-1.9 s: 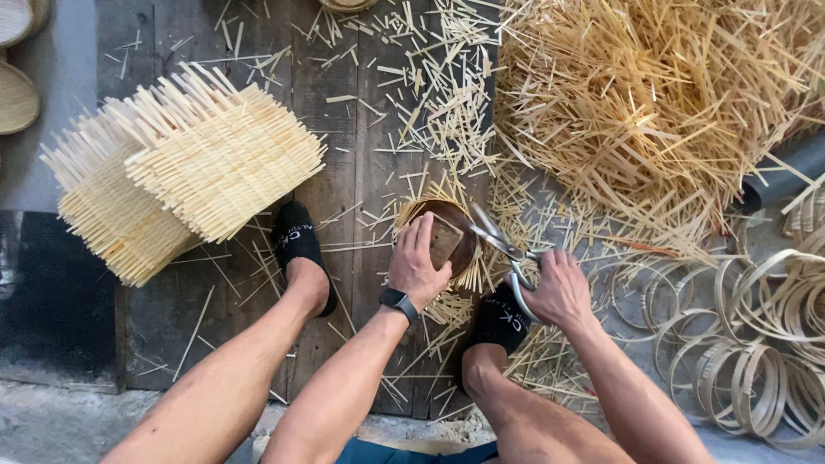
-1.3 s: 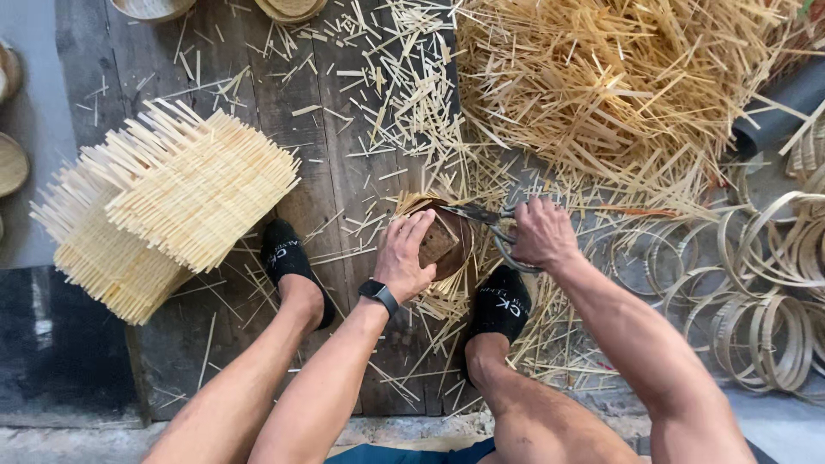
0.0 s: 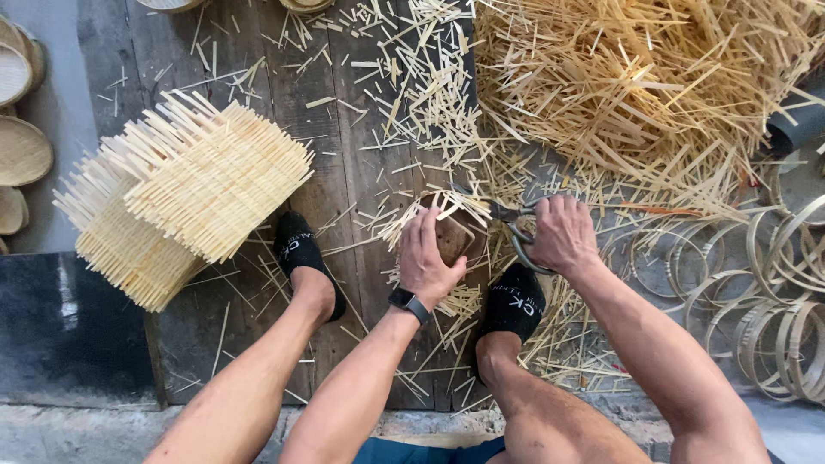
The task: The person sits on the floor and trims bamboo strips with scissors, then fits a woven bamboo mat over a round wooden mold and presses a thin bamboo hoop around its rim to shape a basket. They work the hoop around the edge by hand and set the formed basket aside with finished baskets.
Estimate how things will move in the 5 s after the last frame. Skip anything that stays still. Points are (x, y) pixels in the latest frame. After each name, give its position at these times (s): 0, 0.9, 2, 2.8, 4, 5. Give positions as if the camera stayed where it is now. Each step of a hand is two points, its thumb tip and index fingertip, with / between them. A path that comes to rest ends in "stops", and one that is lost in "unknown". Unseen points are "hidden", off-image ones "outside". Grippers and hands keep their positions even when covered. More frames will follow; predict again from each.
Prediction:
large metal scissors: (513, 219) (519, 215) (522, 214) (546, 201) (568, 188) (568, 188)
left hand: (462, 257)/(434, 205) (465, 253)/(425, 207) (464, 251)/(411, 207) (454, 268)/(436, 210) (396, 205)/(396, 215) (446, 262)/(446, 254)
right hand: (523, 233)/(552, 212) (539, 220)/(557, 202) (539, 227)/(555, 199) (551, 217)/(572, 218) (484, 248)/(489, 248) (475, 258)/(469, 263)

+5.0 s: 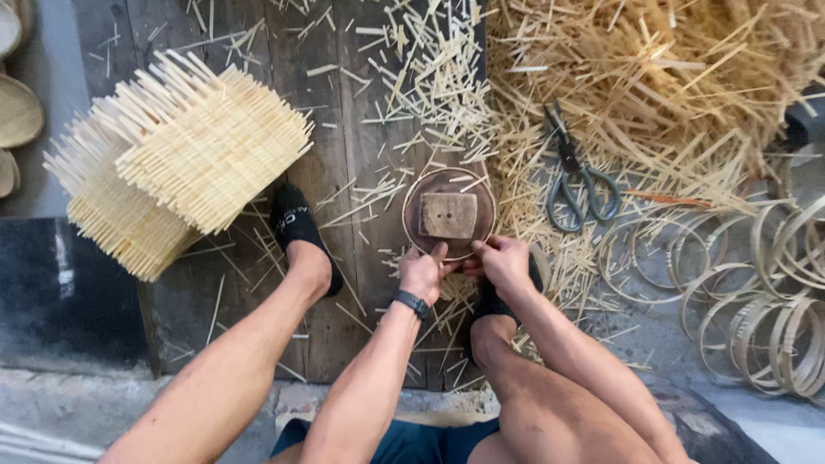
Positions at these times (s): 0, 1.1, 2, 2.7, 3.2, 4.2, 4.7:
round wooden mold with block handle: (449, 214) (441, 226) (463, 213) (521, 228) (499, 229) (458, 191) hidden
round woven bamboo basket: (449, 214) (440, 221) (456, 203) (419, 171) outside stops
woven bamboo mat: (217, 148) (217, 148) (217, 148) (217, 148) (217, 148) (200, 113) (448, 198)
left hand: (444, 245)/(445, 237) (415, 218)/(402, 197) (438, 212)/(429, 190) (401, 124)/(403, 136) (461, 170)/(458, 193) (255, 125)/(257, 115) (441, 231)/(428, 198)
right hand: (474, 243)/(468, 247) (479, 226)/(482, 222) (446, 237)/(487, 181) (543, 233)/(533, 213) (517, 237)/(520, 211) (526, 211)/(510, 215) (495, 203)/(497, 190)

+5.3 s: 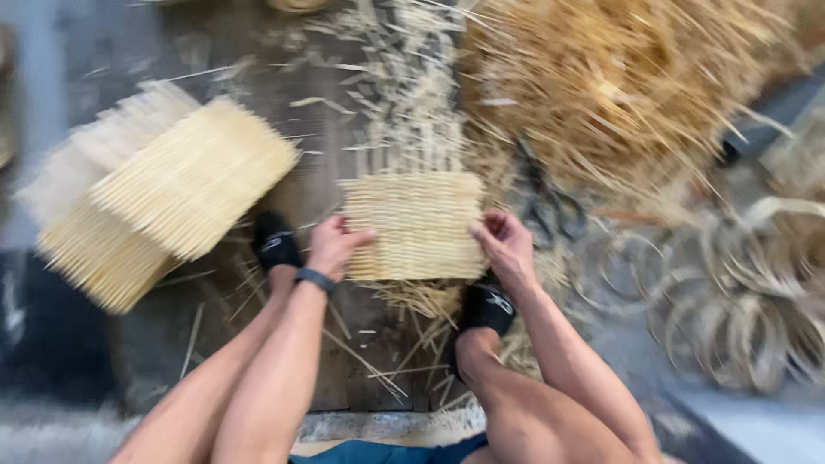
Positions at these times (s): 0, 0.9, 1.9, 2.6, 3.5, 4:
thin bamboo hoop: hidden (621, 240) (436, 226) (446, 200) (443, 203) (434, 196)
left hand: (372, 234)/(365, 219) (347, 176)/(339, 164) (381, 121)/(387, 166) (400, 129)/(391, 156) (401, 197)/(396, 190) (393, 191)/(386, 186)
right hand: (479, 227)/(485, 216) (591, 219)/(591, 223) (399, 167)/(409, 151) (489, 137)/(494, 173) (484, 190)/(489, 184) (475, 183)/(480, 177)

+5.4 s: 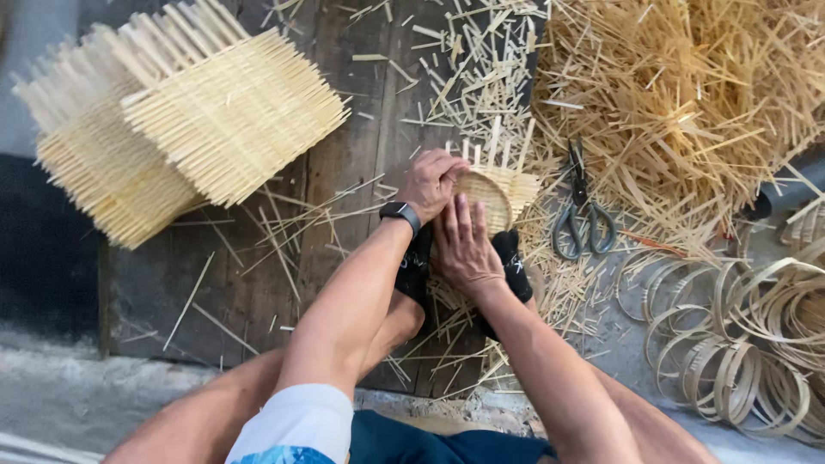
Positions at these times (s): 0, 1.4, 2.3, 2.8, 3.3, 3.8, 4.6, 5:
large metal scissors: (581, 206) (581, 206) (563, 237) (511, 222) (517, 220) (513, 221) stops
round wooden mold with block handle: hidden (460, 173) (435, 209) (437, 212) stops
woven bamboo mat: (487, 200) (459, 194) (450, 211) (451, 212) (447, 214) (451, 220) (451, 219) (449, 213)
thin bamboo hoop: (474, 206) (451, 170) (433, 209) (436, 209) (432, 213) (433, 218) (434, 220) (432, 214)
left hand: (459, 164)/(464, 161) (432, 190)/(441, 186) (449, 234)/(466, 197) (450, 238)/(437, 186) (430, 244)/(442, 192) (435, 251)/(455, 202) (435, 254)/(438, 197) (449, 244)/(424, 187)
right hand: (432, 248)/(439, 205) (563, 210)/(564, 211) (524, 257)/(539, 261) (496, 233)/(526, 222) (519, 225)/(529, 213) (510, 230)/(531, 212) stops

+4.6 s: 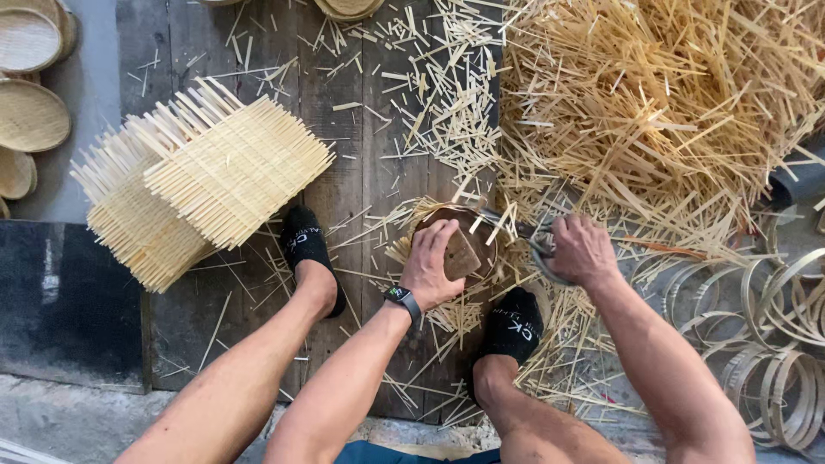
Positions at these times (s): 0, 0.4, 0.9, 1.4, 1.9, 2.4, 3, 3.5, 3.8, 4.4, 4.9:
large metal scissors: (531, 237) (527, 238) (517, 236) (507, 235) (519, 235) (531, 235) (568, 215) (583, 215) stops
round wooden mold with block handle: (456, 247) (454, 242) (456, 248) (452, 250) (451, 245) (451, 248) (456, 259) (454, 272) (454, 273) (453, 269) (456, 246)
woven bamboo mat: (452, 242) (447, 237) (452, 243) (446, 245) (447, 243) (445, 248) (448, 258) (447, 272) (447, 271) (448, 267) (453, 245)
thin bamboo hoop: (455, 245) (451, 239) (453, 246) (446, 248) (447, 243) (444, 248) (447, 258) (446, 272) (446, 271) (447, 268) (453, 245)
left hand: (460, 279)/(455, 222) (473, 268)/(440, 214) (459, 270)/(456, 215) (444, 272)/(463, 226) (464, 269)/(441, 216) (447, 284)/(459, 230) (461, 287)/(447, 223) (447, 232)/(439, 226) (446, 230)/(439, 225) (415, 260)/(411, 253) (440, 278)/(444, 276)
right hand: (539, 243)/(558, 222) (538, 245)/(558, 220) (523, 246)/(543, 220) (516, 245)/(537, 226) (526, 245)/(549, 228) (544, 246)/(560, 240) (565, 242)/(598, 233) (477, 256)/(480, 257) (477, 256)/(481, 257) (482, 267)/(486, 271) (481, 272)/(477, 278)

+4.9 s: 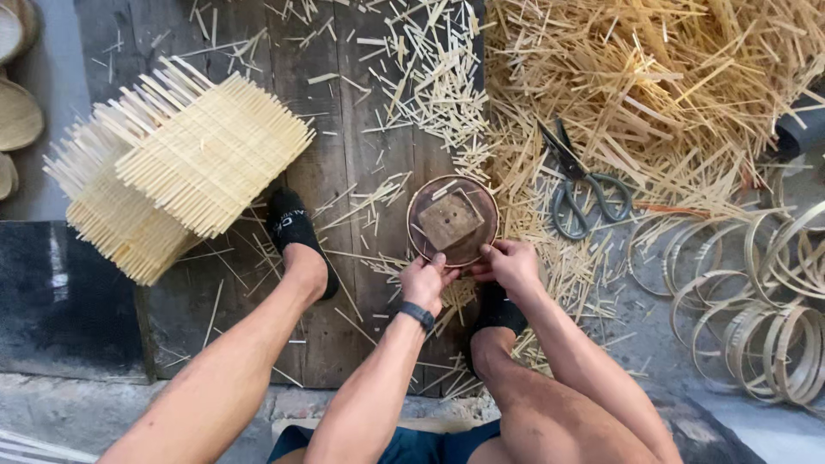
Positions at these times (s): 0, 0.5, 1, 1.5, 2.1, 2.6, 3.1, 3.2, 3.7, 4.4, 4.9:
round wooden mold with block handle: (452, 220) (470, 215) (469, 233) (514, 234) (463, 224) (448, 231) (448, 231) (448, 231) hidden hidden hidden
woven bamboo mat: (452, 220) (461, 201) (465, 198) outside outside hidden hidden hidden hidden hidden hidden
thin bamboo hoop: (452, 220) (462, 201) (465, 198) outside hidden hidden hidden hidden hidden hidden hidden
woven bamboo mat: (217, 153) (217, 153) (217, 153) (217, 153) (217, 153) (234, 146) (239, 93) (397, 188) (444, 226) (425, 220) (425, 220)
thin bamboo hoop: hidden hidden hidden hidden hidden hidden hidden hidden hidden (644, 261) (490, 114)
left hand: (441, 254)/(445, 252) (449, 228)/(438, 196) (446, 203)/(447, 190) (331, 13)/(359, 11) (449, 198)/(452, 197) (301, 175)/(277, 159) (344, 161)/(348, 161) (412, 237)/(426, 219) (406, 222)/(403, 207) (348, 207)/(301, 184) (502, 185)/(518, 163)
right hand: (483, 246)/(479, 253) (477, 223)/(489, 200) (507, 220)/(484, 217) (564, 233)/(530, 222) (529, 204)/(496, 199) (520, 226)/(504, 235) (551, 204)/(518, 211) (554, 197)/(515, 207) (500, 222)/(501, 210) (601, 265)/(609, 262) (529, 179)/(548, 168)

